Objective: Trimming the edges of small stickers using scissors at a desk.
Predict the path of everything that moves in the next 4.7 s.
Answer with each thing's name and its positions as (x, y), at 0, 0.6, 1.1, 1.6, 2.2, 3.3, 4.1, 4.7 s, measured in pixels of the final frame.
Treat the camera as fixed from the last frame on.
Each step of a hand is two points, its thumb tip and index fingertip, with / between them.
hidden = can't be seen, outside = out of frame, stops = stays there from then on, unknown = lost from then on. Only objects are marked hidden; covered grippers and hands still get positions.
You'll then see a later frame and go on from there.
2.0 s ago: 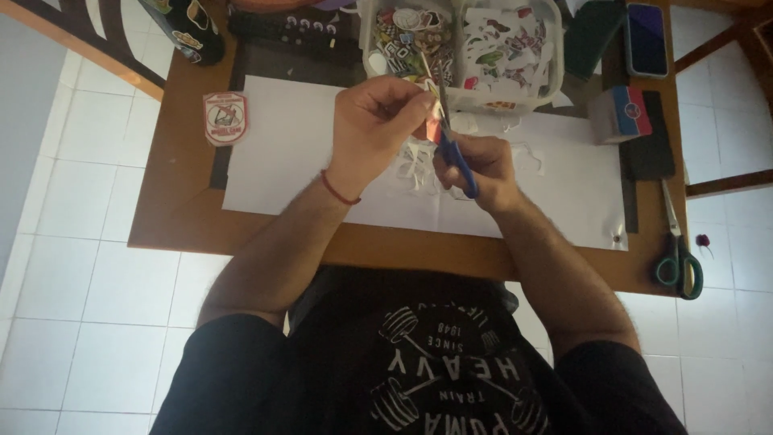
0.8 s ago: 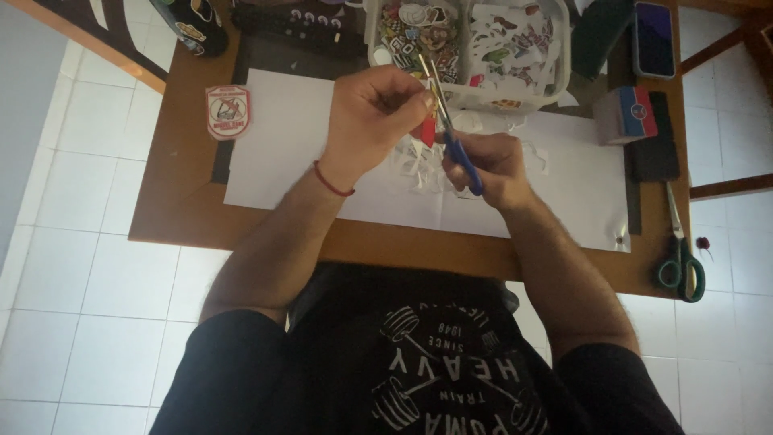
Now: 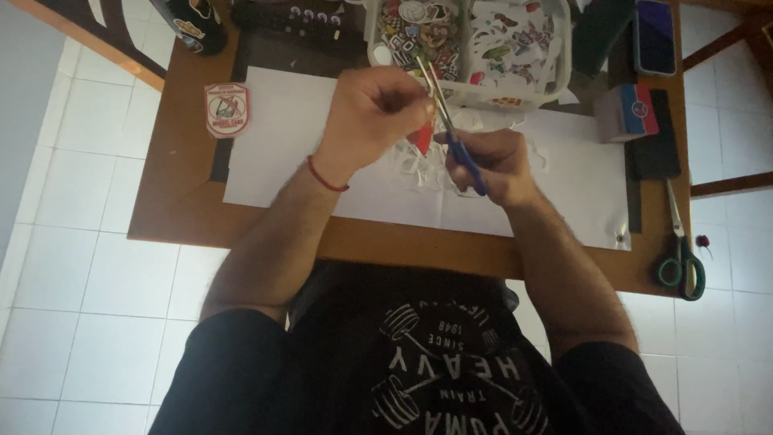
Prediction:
blue-handled scissors: (453, 135) (453, 133) (451, 136) (470, 133) (485, 112) (512, 101) (496, 117) (474, 128)
red and yellow sticker: (424, 133) (428, 138) (420, 140) (422, 152) (438, 169) (462, 95) (474, 50) (465, 55)
left hand: (434, 104)/(429, 111) (437, 109)/(429, 120) (432, 112)/(426, 120) (439, 126)/(432, 130) (452, 157)/(454, 144) (459, 118)/(460, 116) (469, 84)/(470, 84) (462, 86)/(465, 89)
right hand: (456, 174)/(438, 142) (456, 171)/(437, 142) (459, 173)/(439, 143) (467, 176)/(451, 141) (450, 150)/(465, 110) (467, 132)/(480, 97) (469, 156)/(456, 128) (464, 174)/(458, 165)

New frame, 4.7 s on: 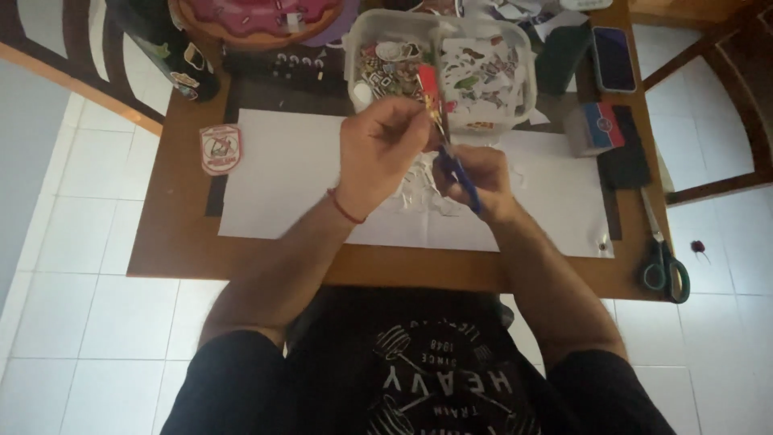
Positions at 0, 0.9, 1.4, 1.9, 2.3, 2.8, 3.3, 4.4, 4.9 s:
red and yellow sticker: (429, 88) (430, 86) (429, 85) (426, 84) (434, 92) (433, 91) (423, 96) (417, 135) (416, 135)
left hand: (429, 115)/(431, 117) (430, 115)/(432, 120) (426, 117)/(426, 122) (428, 119)/(426, 123) (431, 123)/(429, 128) (432, 123)/(430, 128) (427, 123)/(426, 128) (436, 133)/(415, 153) (437, 132)/(421, 152)
right hand: (440, 193)/(436, 185) (444, 188)/(425, 166) (448, 190)/(444, 190) (446, 191)/(425, 160) (447, 190)/(435, 188) (445, 190)/(436, 190) (444, 192)/(422, 163) (443, 189)/(435, 191) (439, 185)/(434, 186)

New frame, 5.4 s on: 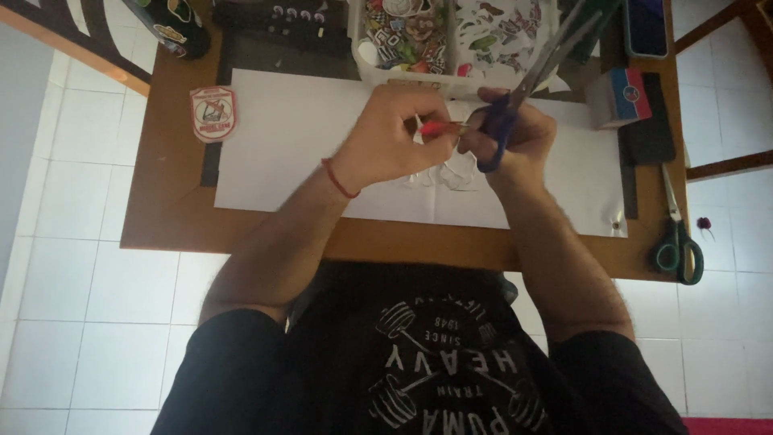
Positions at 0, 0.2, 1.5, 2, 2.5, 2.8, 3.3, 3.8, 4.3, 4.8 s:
blue-handled scissors: (512, 103) (515, 100) (441, 126) stops
red and yellow sticker: (440, 127) (439, 121) (408, 38) (440, 40) (446, 45) (446, 46) (445, 45) (443, 42) (440, 42) (435, 44)
left hand: (454, 136)/(436, 142) (456, 134)/(453, 135) (407, 65)/(409, 56) (435, 80)/(428, 57) (439, 84)/(427, 76) (436, 84)/(420, 88) (436, 88)/(418, 95) (433, 87)/(405, 100) (432, 89)/(403, 102) (430, 76)/(431, 72)
right hand: (462, 136)/(478, 100) (457, 133)/(477, 97) (439, 172)/(421, 132) (440, 161)/(423, 122) (439, 163)/(422, 136) (439, 165)/(425, 152) (437, 166)/(422, 124) stops

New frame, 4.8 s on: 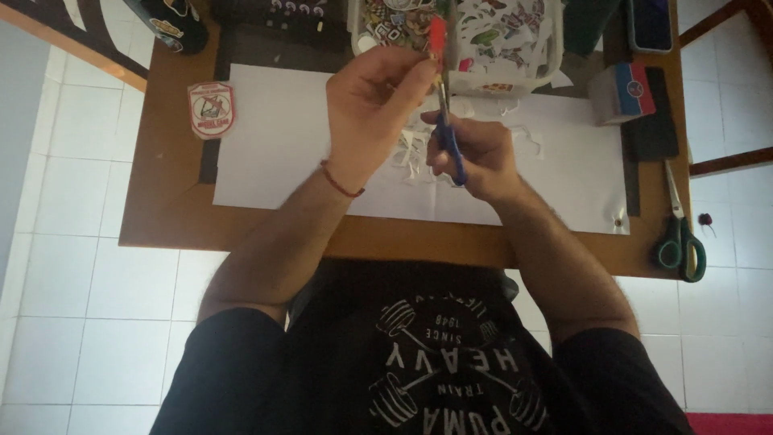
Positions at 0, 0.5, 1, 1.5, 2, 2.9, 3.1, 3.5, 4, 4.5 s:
blue-handled scissors: (446, 118) (453, 123) (455, 122) (454, 120) (453, 120) (457, 121) (456, 120) (453, 122) (460, 120) (464, 121)
red and yellow sticker: (437, 37) (449, 63) (444, 63) (442, 63) (440, 61) (446, 66) (445, 66) (441, 66) (434, 85) (446, 97)
left hand: (432, 71)/(433, 67) (442, 84)/(442, 94) (443, 89)/(444, 93) (439, 87)/(440, 89) (437, 86)/(435, 85) (443, 91)/(446, 92) (443, 90)/(445, 93) (442, 85)/(439, 72) (443, 92)/(442, 99) (453, 102)/(448, 112)
right hand: (437, 162)/(424, 123) (452, 167)/(434, 165) (450, 163)/(434, 162) (450, 163)/(426, 132) (447, 162)/(429, 125) (450, 163)/(428, 142) (451, 162)/(429, 137) (449, 165)/(427, 130) (453, 161)/(440, 163) (456, 161)/(442, 160)

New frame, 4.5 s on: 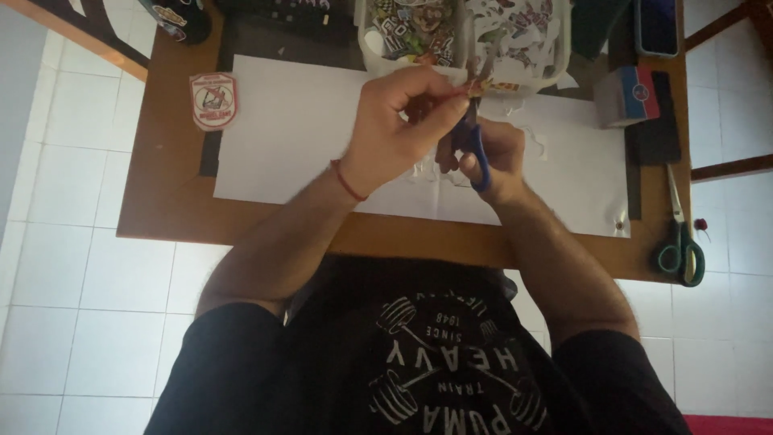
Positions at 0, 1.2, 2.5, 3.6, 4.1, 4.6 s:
blue-handled scissors: (472, 120) (470, 119) (533, 92) (488, 118) (465, 146) (648, 51)
red and yellow sticker: (455, 94) (452, 95) (476, 106) (465, 81) (454, 40) hidden
left hand: (463, 100)/(457, 110) (461, 101)/(450, 113) (473, 107)/(471, 101) (467, 86)/(482, 82) (453, 51)/(454, 46) (497, 224)/(487, 225)
right hand: (463, 160)/(448, 158) (459, 159)/(448, 159) (473, 122)/(493, 86) (520, 161)/(486, 154) (452, 208)/(441, 167) (635, 81)/(626, 65)

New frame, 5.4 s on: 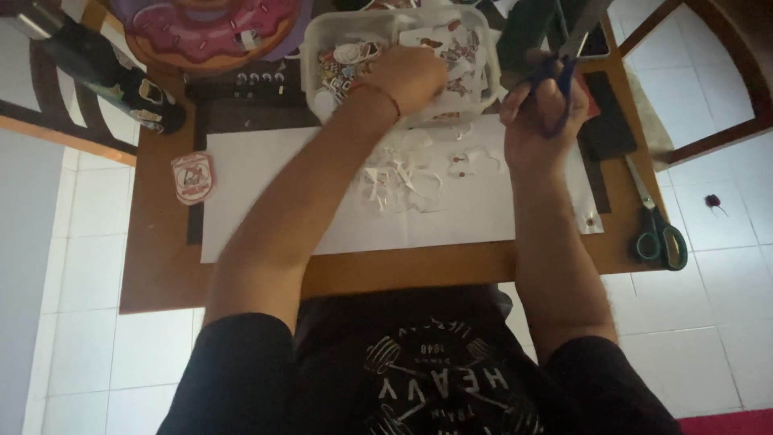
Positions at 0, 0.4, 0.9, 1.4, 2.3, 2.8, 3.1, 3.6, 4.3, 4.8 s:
blue-handled scissors: (562, 65) (539, 70) (489, 65) (452, 88) (453, 98) (454, 98) (454, 96) (474, 88) (511, 69) (488, 85)
green and white sticker: hidden (427, 93) (413, 90) (423, 108) (412, 127) (414, 129) (409, 125) (348, 87) hidden hidden
left hand: (411, 90)/(422, 89) (409, 82)/(415, 87) (412, 76)/(415, 86) (421, 105)/(433, 91) (397, 127)/(409, 117) (398, 129)/(405, 110) (395, 123)/(400, 105) (335, 84)/(343, 83) (435, 91)/(422, 106) (428, 77)/(433, 85)
right hand: (556, 86)/(539, 79) (523, 101)/(504, 78) (460, 91)/(465, 64) (435, 122)/(436, 93) (421, 131)/(425, 107) (431, 139)/(428, 109) (429, 133)/(428, 108) (443, 114)/(447, 98) (478, 86)/(483, 68) (442, 118)/(456, 88)

